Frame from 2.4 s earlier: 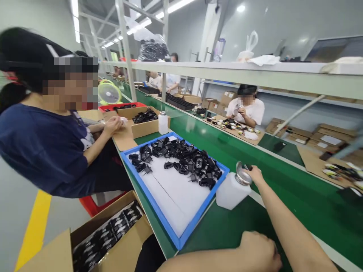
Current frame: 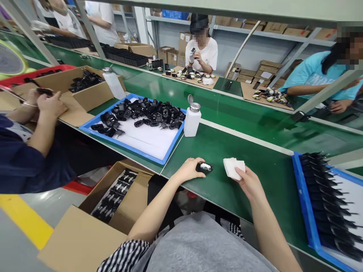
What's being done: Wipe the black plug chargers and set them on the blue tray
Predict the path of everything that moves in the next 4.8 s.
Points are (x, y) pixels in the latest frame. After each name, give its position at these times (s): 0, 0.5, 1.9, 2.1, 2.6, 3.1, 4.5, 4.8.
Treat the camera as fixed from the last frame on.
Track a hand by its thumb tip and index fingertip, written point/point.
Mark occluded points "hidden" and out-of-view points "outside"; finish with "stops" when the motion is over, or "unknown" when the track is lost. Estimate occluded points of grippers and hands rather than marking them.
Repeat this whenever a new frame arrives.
black charger with white insert: (204, 168) (205, 169) (202, 168) (205, 167) (211, 168) (213, 167) (219, 173) (201, 166)
left hand: (204, 176)/(205, 162) (145, 126)/(141, 123) (206, 173)/(204, 162) (206, 172)/(206, 164) (207, 171)/(207, 169) (207, 172)/(209, 169) (217, 179)/(221, 167) (205, 173)/(202, 164)
right hand: (234, 167)/(235, 162) (244, 165)/(248, 160) (210, 169)/(207, 164) (209, 170)/(207, 162) (210, 172)/(210, 168) (211, 173)/(212, 173) (223, 172)/(216, 168) (225, 168)/(222, 169)

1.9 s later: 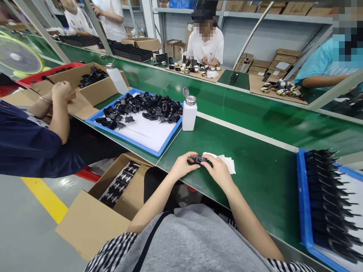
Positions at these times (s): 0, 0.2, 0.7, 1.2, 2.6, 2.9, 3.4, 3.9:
black charger with white insert: (197, 161) (201, 161) (207, 162) (208, 161) (212, 166) (197, 159) (251, 197) outside
left hand: (199, 166)/(198, 155) (199, 164)/(200, 156) (199, 163)/(200, 162) (199, 164)/(202, 162) (207, 170)/(211, 159) (198, 165)/(197, 157) (252, 200)/(255, 192) (250, 205)/(251, 203)
right hand: (203, 161)/(201, 157) (202, 163)/(201, 154) (204, 165)/(204, 161) (204, 165)/(205, 165) (212, 164)/(207, 160) (217, 161)/(215, 162) (262, 224)/(256, 208) outside

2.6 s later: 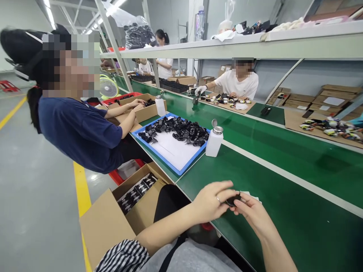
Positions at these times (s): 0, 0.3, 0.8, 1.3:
black charger with white insert: (233, 200) (217, 188) (305, 268) outside
left hand: (227, 202)/(233, 190) (218, 195)/(216, 185) (285, 261)/(289, 250) (283, 270)/(284, 268)
right hand: (233, 196)/(228, 191) (239, 195)/(237, 196) outside/(290, 271) outside

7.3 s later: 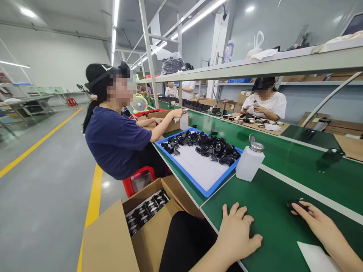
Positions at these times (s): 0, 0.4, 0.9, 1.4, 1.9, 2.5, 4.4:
left hand: (264, 237)/(256, 219) (259, 234)/(255, 222) (259, 235)/(254, 224) (257, 231)/(253, 227) (255, 228)/(254, 223) (266, 150)/(251, 139) (263, 149)/(252, 141)
right hand: (289, 201)/(289, 201) (295, 204)/(293, 202) (293, 203)/(294, 203) (293, 203)/(296, 202) (297, 205)/(294, 204) (298, 202)/(294, 203) (274, 160)/(276, 163)

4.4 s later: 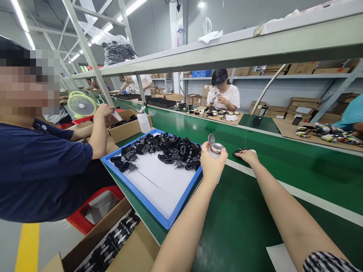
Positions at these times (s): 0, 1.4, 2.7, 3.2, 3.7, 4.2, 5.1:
white wiping cloth: (280, 258) (280, 258) (215, 151) (279, 164) (311, 173) (290, 266) outside
black charger with white insert: (239, 153) (232, 241) (237, 248) (237, 248) (237, 248) (233, 253) (233, 267)
black two-pin charger cap: hidden (238, 166) (238, 166) (283, 178) (284, 201) (284, 244) (284, 244)
left hand: (223, 149)/(212, 141) (237, 253)/(232, 234) (222, 185)/(223, 185) (203, 243)/(203, 241) (209, 247)/(211, 248) (236, 263)/(229, 238) outside/(231, 247)
right hand: (236, 153)/(237, 155) (289, 251)/(293, 232) (218, 152)/(211, 149) (274, 157)/(270, 157) (311, 177)/(301, 176) (291, 267)/(266, 249) outside

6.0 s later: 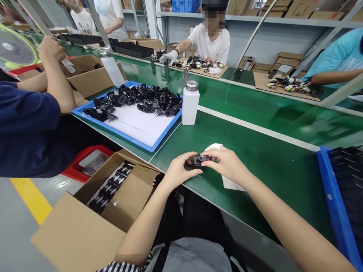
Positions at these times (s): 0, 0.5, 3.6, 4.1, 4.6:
black charger with white insert: (198, 162) (201, 161) hidden (175, 132) (176, 126)

